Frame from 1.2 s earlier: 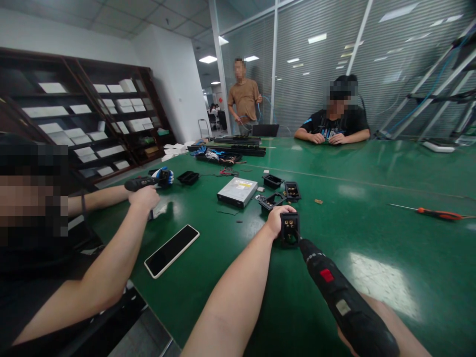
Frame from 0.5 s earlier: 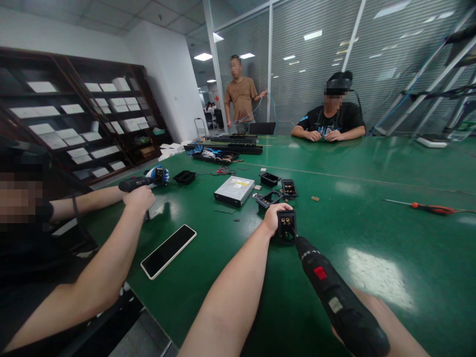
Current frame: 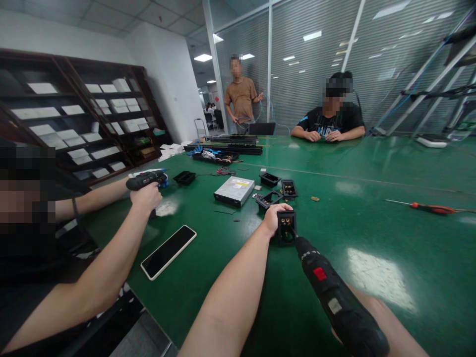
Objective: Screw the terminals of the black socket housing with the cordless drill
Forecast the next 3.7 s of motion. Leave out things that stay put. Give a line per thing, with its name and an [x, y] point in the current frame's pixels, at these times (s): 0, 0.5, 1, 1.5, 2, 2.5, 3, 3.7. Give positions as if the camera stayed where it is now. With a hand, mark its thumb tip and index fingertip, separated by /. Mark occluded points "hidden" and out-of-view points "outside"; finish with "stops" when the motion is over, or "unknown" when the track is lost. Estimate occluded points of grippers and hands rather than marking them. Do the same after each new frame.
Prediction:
right hand: [330, 320]/[316, 308] [328, 313]/[324, 315] [331, 319]/[321, 314] [332, 320]/[325, 318] [332, 323]/[330, 322] [333, 322]/[332, 322] [332, 321]/[329, 319] [334, 326]/[327, 322]

